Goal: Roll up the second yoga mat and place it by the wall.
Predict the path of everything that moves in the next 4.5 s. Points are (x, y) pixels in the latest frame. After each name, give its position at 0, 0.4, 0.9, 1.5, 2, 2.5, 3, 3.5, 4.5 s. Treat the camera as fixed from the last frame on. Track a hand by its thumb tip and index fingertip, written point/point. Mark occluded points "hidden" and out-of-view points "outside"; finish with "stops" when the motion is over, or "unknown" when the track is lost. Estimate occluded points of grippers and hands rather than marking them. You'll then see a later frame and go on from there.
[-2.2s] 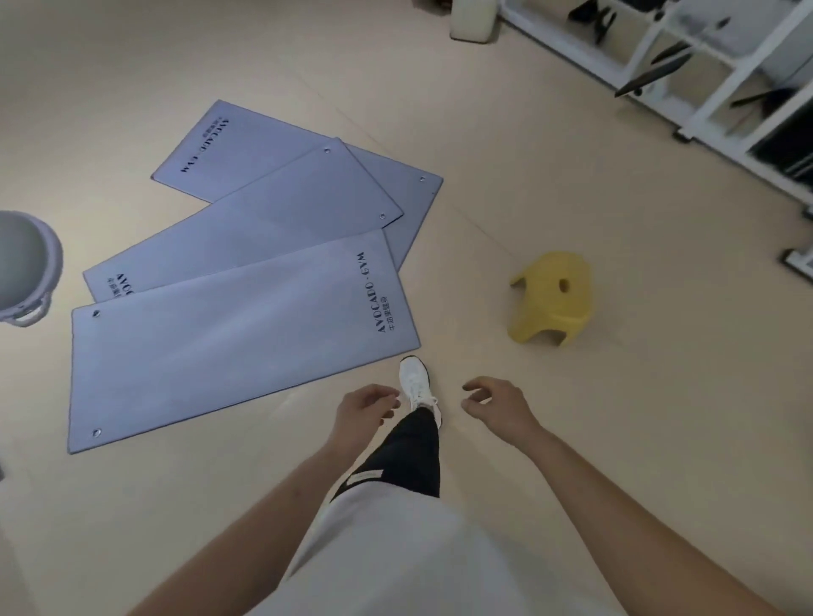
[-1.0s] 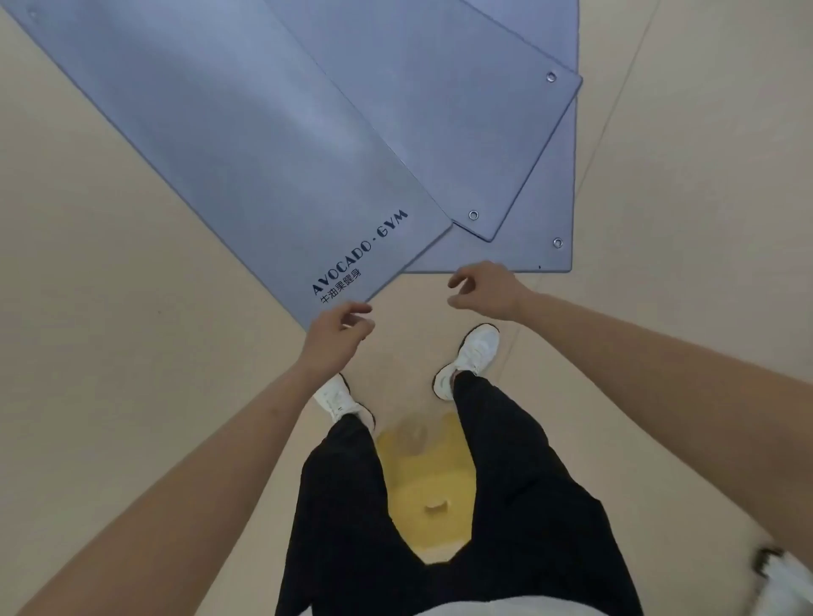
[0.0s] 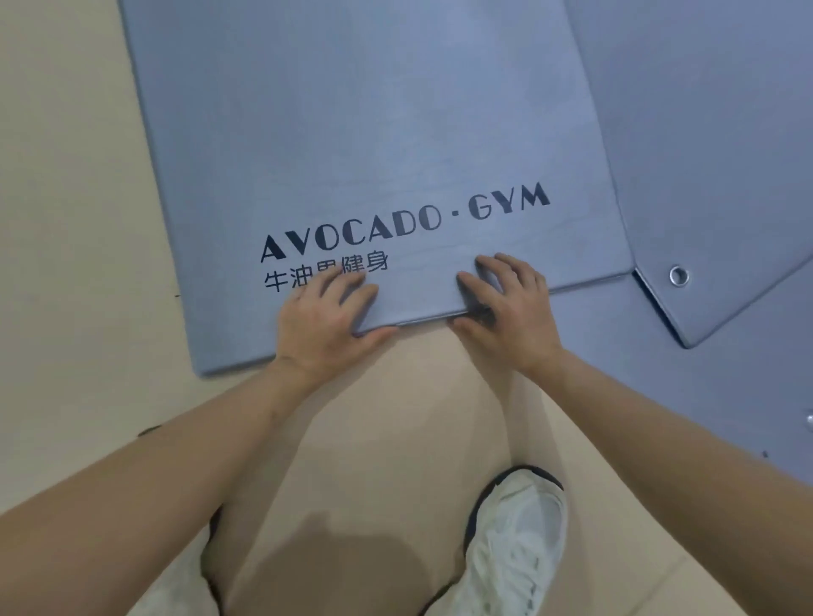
blue-grey yoga mat with black underside: (375, 146) (365, 81) hidden hidden outside (239, 320) (274, 362) (300, 382) (297, 372)
left hand: (393, 319)/(362, 288) (379, 252)/(331, 278) outside unknown
right hand: (454, 323)/(467, 277) (494, 243)/(507, 242) outside/(545, 69) unknown

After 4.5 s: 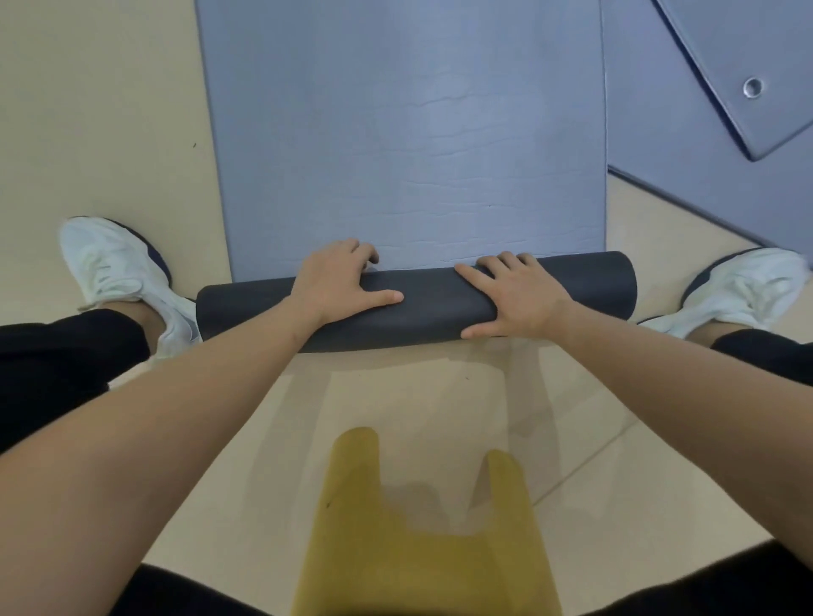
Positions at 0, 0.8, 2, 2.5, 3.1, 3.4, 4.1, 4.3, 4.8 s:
blue-grey yoga mat with black underside: (406, 178) (408, 151) (408, 121) (405, 43) (410, 91) (412, 177) (415, 162) (419, 150) (423, 125)
left hand: (399, 293)/(371, 269) (414, 279)/(388, 240) (412, 228)/(395, 152) (405, 212)/(385, 134) (404, 298)/(396, 222) (410, 392)/(405, 318) (407, 302)/(382, 260) (396, 305)/(380, 263) (402, 260)/(384, 216)
right hand: (462, 331)/(463, 267) (457, 294)/(480, 243) (463, 237)/(485, 163) (468, 219)/(477, 115) (473, 301)/(476, 236) (478, 392)/(470, 328) (461, 349)/(486, 290) (463, 302)/(482, 255) (469, 249)/(494, 206)

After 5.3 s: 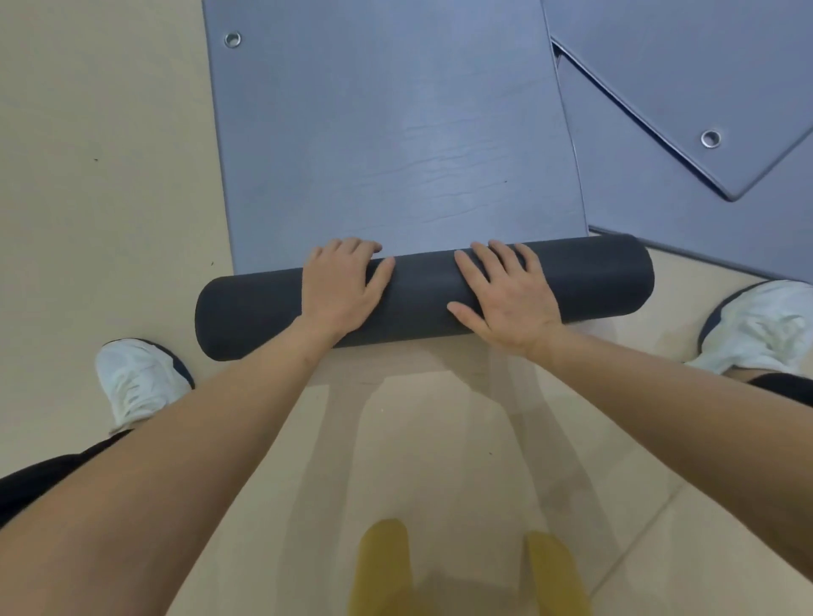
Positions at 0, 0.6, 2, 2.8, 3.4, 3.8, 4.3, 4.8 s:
blue-grey yoga mat with black underside: (406, 210) (404, 178) (428, 345) (425, 315) (431, 275) (436, 251) (437, 228) (404, 257)
left hand: (388, 258)/(373, 249) (418, 289)/(388, 199) (416, 440)/(402, 363) (417, 321)/(387, 308) (426, 316)/(410, 266) (438, 241)/(420, 214) (456, 285)/(431, 199) (400, 309)/(368, 231)
right hand: (455, 300)/(470, 256) (453, 246)/(471, 196) (485, 437)/(486, 364) (465, 370)/(490, 329) (473, 260)/(488, 236) (495, 330)/(519, 241) (501, 261)/(505, 189) (458, 298)/(471, 275)

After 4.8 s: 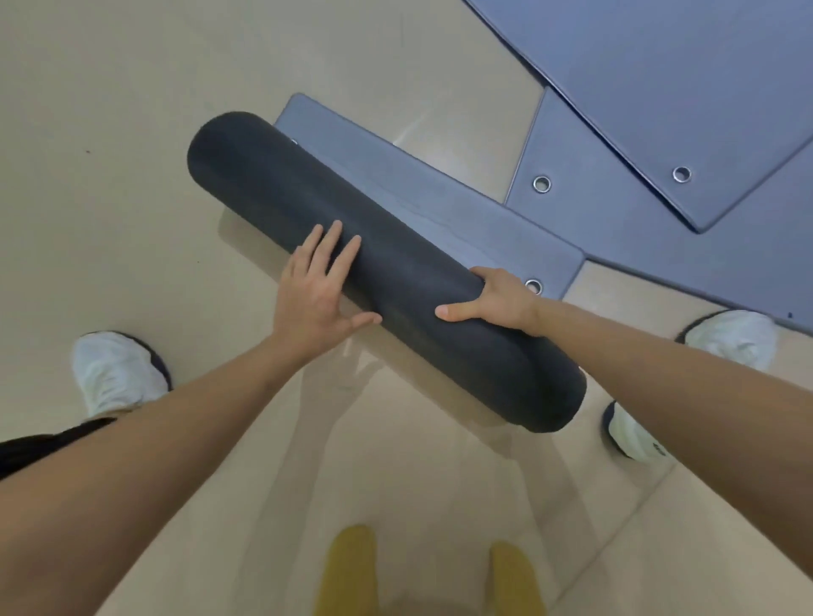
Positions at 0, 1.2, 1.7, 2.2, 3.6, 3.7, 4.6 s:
blue-grey yoga mat with black underside: (387, 267) (407, 241) (437, 224) (462, 225) (539, 224) (486, 197) outside
left hand: (381, 316)/(353, 240) (438, 328)/(421, 317) (506, 312)/(463, 305) (520, 326)/(489, 319) (446, 288)/(299, 9) (380, 213)/(274, 9) outside
right hand: (437, 309)/(452, 288) (493, 354)/(501, 291) (517, 384)/(551, 310) (538, 354)/(567, 288) (666, 295)/outside (618, 262)/outside (542, 17)/outside

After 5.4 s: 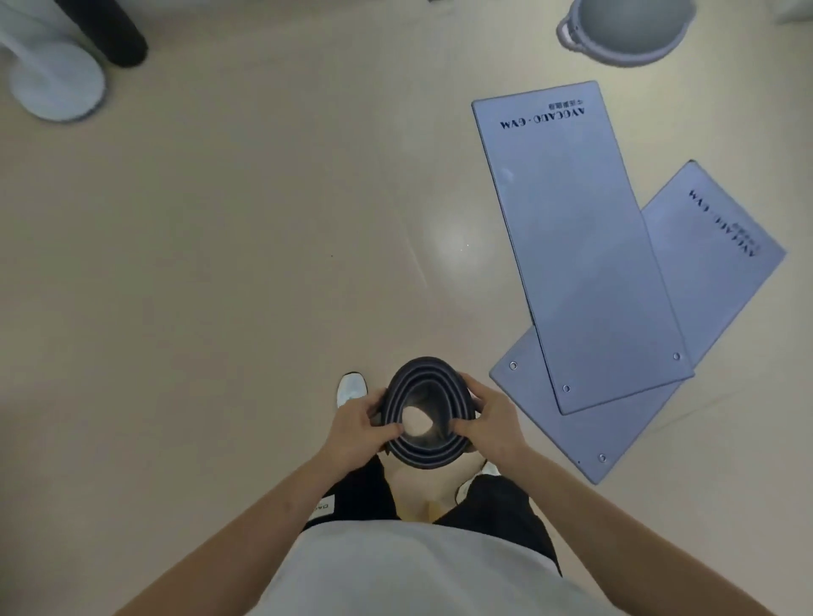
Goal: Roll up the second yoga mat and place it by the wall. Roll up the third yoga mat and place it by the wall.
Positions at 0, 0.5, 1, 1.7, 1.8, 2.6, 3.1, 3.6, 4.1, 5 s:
blue-grey yoga mat with black underside: (426, 411) (314, 243) (236, 41) outside outside outside outside outside outside outside
left hand: (397, 432)/(403, 398) (279, 250)/(272, 211) (198, 32)/outside outside outside outside outside outside outside outside
right hand: (454, 429)/(444, 377) (333, 247)/(330, 191) (252, 10)/outside outside outside outside outside outside outside outside

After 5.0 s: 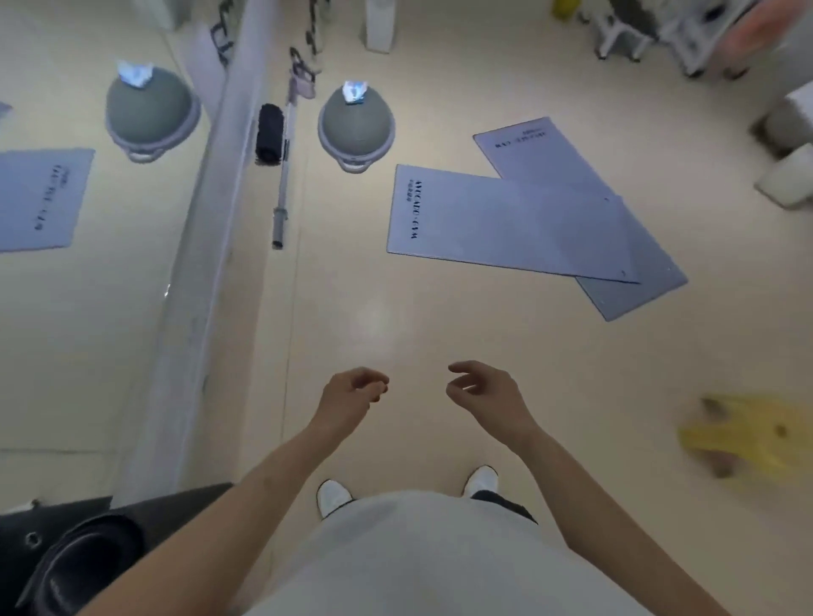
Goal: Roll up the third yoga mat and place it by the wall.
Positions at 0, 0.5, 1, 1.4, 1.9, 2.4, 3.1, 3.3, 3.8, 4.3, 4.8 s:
blue-grey yoga mat with eyelets: (508, 222) (508, 222) (508, 222) (508, 222) (508, 222) (508, 222) (610, 248) (611, 253) (623, 252) (638, 270) (635, 288)
left hand: (378, 389)/(387, 388) (646, 402)/(655, 404) (706, 340)/(710, 344) (790, 295)/(796, 298) outside (766, 234)/(765, 237) (647, 280)/(628, 273) (643, 281)/(626, 272) (656, 286)/(637, 277) (674, 305)/(651, 299) (670, 334)/(646, 335)
right hand: (451, 391)/(448, 373) (699, 437)/(698, 425) (765, 378)/(764, 375) outside outside (809, 245)/(801, 248) (663, 289)/(660, 278) (661, 292)/(658, 279) (665, 285)/(659, 271) (666, 287)/(656, 282) (656, 311)/(653, 312)

